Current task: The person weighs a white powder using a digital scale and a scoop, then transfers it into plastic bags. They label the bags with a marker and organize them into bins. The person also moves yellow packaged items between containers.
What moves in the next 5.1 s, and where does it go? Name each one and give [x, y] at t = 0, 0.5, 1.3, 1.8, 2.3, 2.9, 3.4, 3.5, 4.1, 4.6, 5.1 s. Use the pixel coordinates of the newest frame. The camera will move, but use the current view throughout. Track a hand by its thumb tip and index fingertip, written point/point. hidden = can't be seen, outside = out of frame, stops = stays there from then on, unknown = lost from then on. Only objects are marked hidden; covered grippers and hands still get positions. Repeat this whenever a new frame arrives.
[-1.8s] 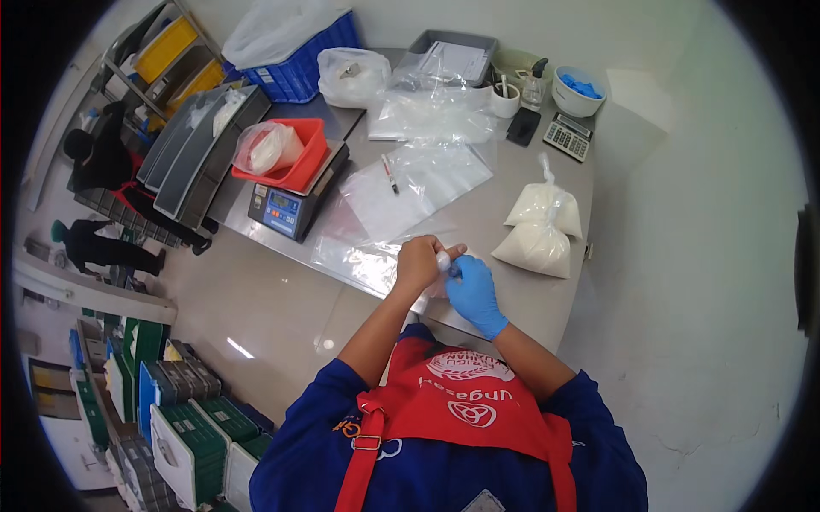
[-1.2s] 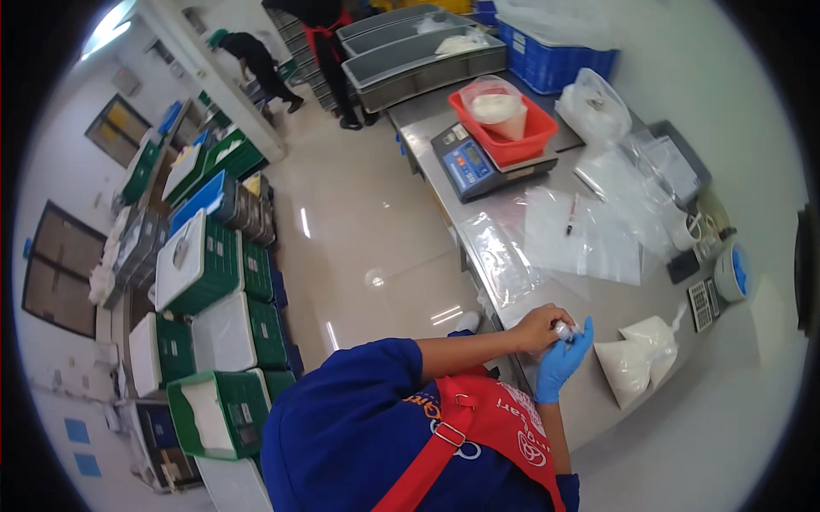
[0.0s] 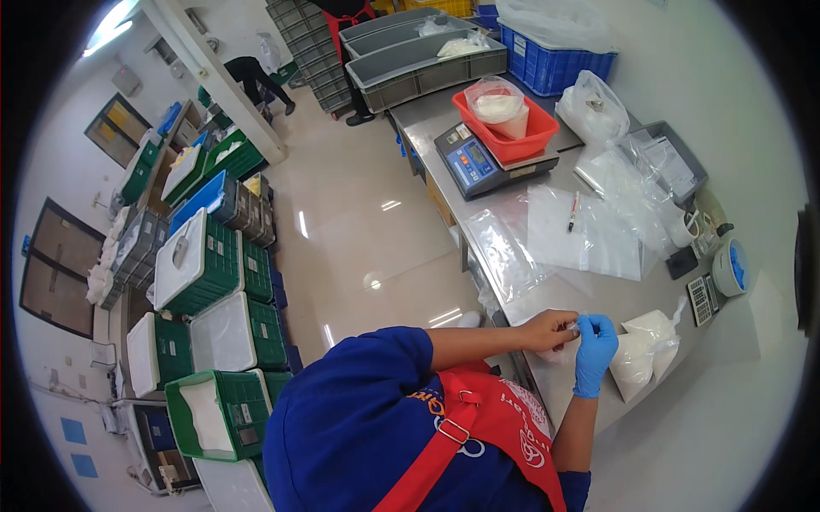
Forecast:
clear bag of white powder: [559, 352] [552, 342] [592, 392] [593, 382] [595, 393] stops
clear bag of white powder: [500, 109] [500, 109] [500, 109] [500, 109] [507, 117] [576, 129] [560, 233] [560, 234] [566, 243] [560, 273] [623, 244]
left hand: [576, 336]/[581, 332] [585, 293]/[588, 294] [582, 392]/[600, 363] [547, 210]/[551, 204] [487, 83]/[487, 87] [565, 62]/[572, 68] [546, 195]/[546, 181] [543, 180]/[545, 169] [578, 248]/[594, 215] [577, 288]/[593, 275] [635, 218]/[617, 226]
right hand: [585, 320]/[585, 323] [614, 308]/[618, 300] [589, 412]/[618, 420] [611, 374]/[635, 374] [579, 262]/[594, 251] [595, 177]/[600, 170] [605, 250]/[609, 245] [612, 258]/[616, 252] [494, 199]/[496, 201] [607, 192]/[610, 203] [569, 228]/[560, 231]

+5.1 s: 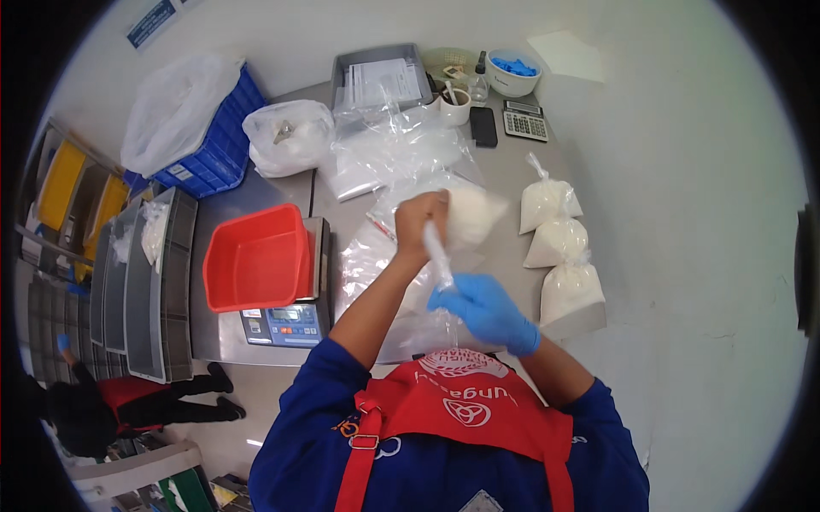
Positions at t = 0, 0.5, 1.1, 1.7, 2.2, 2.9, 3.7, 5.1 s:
clear bag of white powder: [571, 294] [571, 294] [571, 294] [571, 294] [571, 294] [557, 249] stops
clear bag of white powder: [464, 218] [469, 278] [471, 285] [479, 293] [490, 315] [568, 316] [566, 302] [561, 304]
white marker with black cap: [381, 227] [381, 227] [381, 227] [381, 227] [381, 227] [381, 227] [379, 228] [612, 300]
left hand: [452, 196]/[446, 218] [490, 233]/[468, 251] [473, 286]/[477, 274] [477, 281]/[481, 280] [480, 304]/[478, 314] [568, 268]/[565, 273] [389, 240]/[378, 248] [577, 278]/[556, 277]
right hand: [439, 299]/[433, 304] [493, 263]/[487, 256] [482, 285]/[493, 256] [484, 287]/[488, 287] [554, 305]/[570, 274] [598, 289]/[590, 275] [577, 294]/[593, 262] [588, 300]/[590, 296]

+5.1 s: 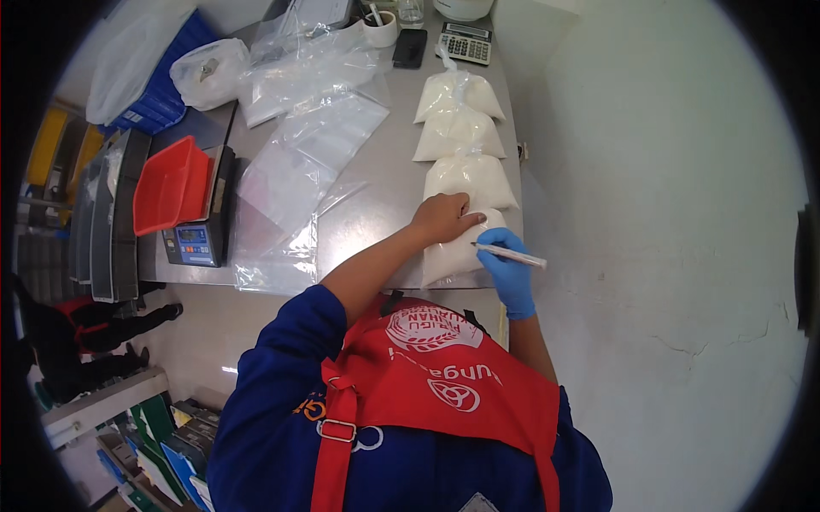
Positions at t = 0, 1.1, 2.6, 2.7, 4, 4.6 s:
white marker with black cap: [510, 253] [503, 257] [520, 255] [521, 255] [523, 175] [502, 182]
left hand: [484, 220]/[459, 216] [483, 222]/[456, 217] [481, 223]/[455, 216] [481, 223]/[455, 217] [482, 170]/[457, 160] [472, 160]/[449, 161]
right hand: [487, 249]/[490, 244] [481, 254]/[482, 250] [495, 250]/[498, 250] [495, 249]/[498, 250] [498, 179]/[501, 171] [478, 190]/[478, 185]

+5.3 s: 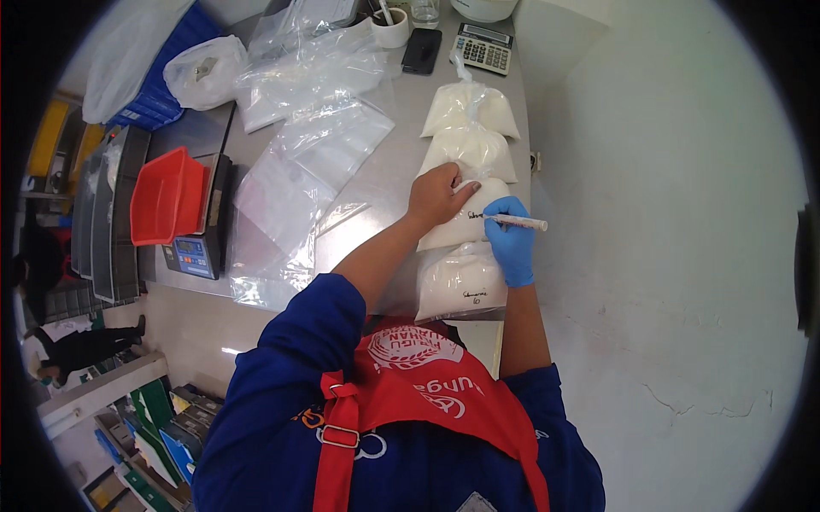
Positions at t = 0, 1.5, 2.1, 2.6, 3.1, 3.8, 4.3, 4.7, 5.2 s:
clear bag of white powder: [469, 151] [469, 151] [469, 151] [478, 157] [406, 165] [400, 171] stops
white marker with black cap: [515, 220] [529, 225] [519, 232] [561, 224] [529, 149] [423, 140] [429, 141] [433, 140] [439, 137]
left hand: [478, 186]/[453, 185] [476, 187]/[453, 185] [476, 186]/[453, 184] [488, 149]/[465, 139] [398, 113]/[375, 122] [400, 122]/[383, 132] stops
right hand: [489, 221]/[491, 216] [501, 218]/[505, 215] [494, 230]/[495, 224] [537, 217]/[542, 207] [499, 142]/[504, 133] [404, 153]/[401, 148] [407, 153]/[405, 149] [412, 152]/[409, 148] [416, 149]/[413, 143]

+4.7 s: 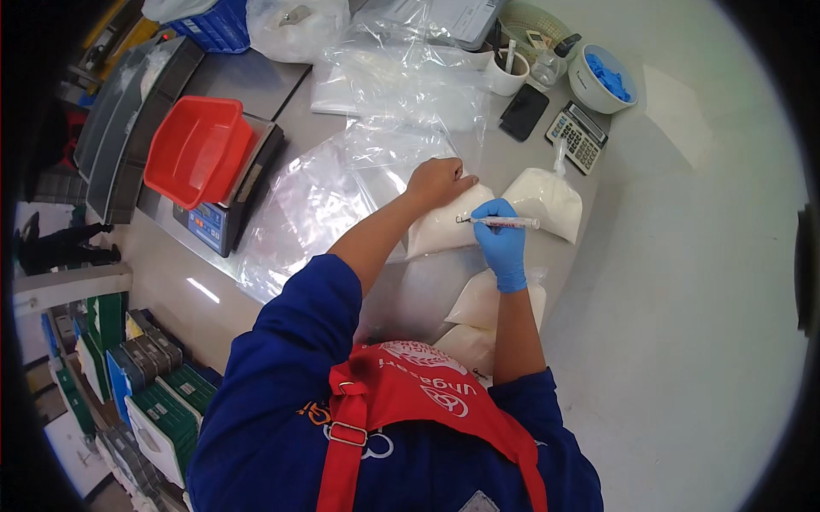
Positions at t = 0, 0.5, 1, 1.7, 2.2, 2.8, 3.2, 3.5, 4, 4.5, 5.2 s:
clear bag of white powder: [447, 220] [447, 220] [448, 219] [448, 220] [451, 219] [529, 245] stops
clear bag of white powder: [546, 202] [546, 202] [546, 202] [546, 202] [546, 202] [546, 202] [557, 202] [544, 196] [530, 192] stops
white marker with black cap: [505, 221] [512, 223] [515, 221] [517, 221] [517, 233] [633, 301] [622, 296] [607, 222] [584, 180] [592, 186] [597, 192]
left hand: [476, 180]/[451, 182] [475, 181]/[449, 181] [476, 180]/[450, 181] [474, 180]/[448, 181] [475, 181]/[449, 181] [558, 234]/[545, 222] [572, 202]/[557, 177] [572, 176]/[544, 160] [562, 159]/[537, 151] stops
right hand: [479, 223]/[479, 219] [484, 222]/[485, 217] [489, 223]/[489, 216] [491, 220]/[493, 213] [486, 230]/[487, 225] [615, 282]/[624, 276] [609, 277]/[615, 272] [587, 209]/[593, 202] [564, 178]/[565, 173] [569, 183]/[570, 177] [575, 188]/[576, 183]

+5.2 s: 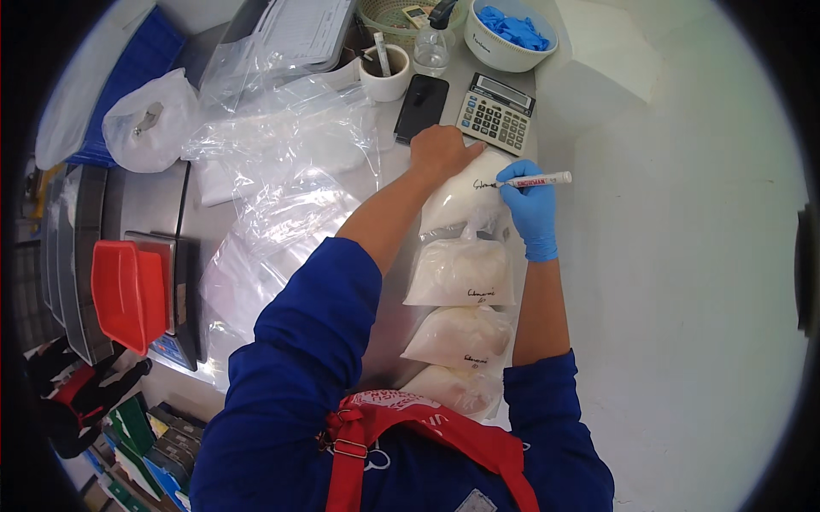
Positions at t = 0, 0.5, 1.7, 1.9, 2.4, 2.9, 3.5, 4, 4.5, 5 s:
clear bag of white powder: [463, 197] [463, 196] [463, 197] [464, 197] [477, 215] [473, 197] stops
white marker with black cap: [534, 180] [541, 181] [536, 199] [542, 200] [576, 225] [556, 272] [494, 368] [368, 412] [325, 438] [249, 340]
left hand: [483, 150]/[454, 149] [483, 150]/[455, 150] [483, 150]/[454, 150] [483, 150]/[454, 150] [494, 178]/[471, 165] [500, 266]/[509, 216] [442, 361]/[451, 339] [355, 421]/[358, 404] [287, 409]/[299, 409] [235, 412]/[232, 408]
right hand: [505, 185]/[504, 179] [509, 184]/[509, 177] [508, 201]/[507, 195] [511, 200]/[510, 195] [555, 217]/[557, 206] [532, 267]/[533, 254] [443, 385]/[446, 379] [391, 406]/[387, 400] [330, 432]/[328, 427] [271, 362]/[267, 334]

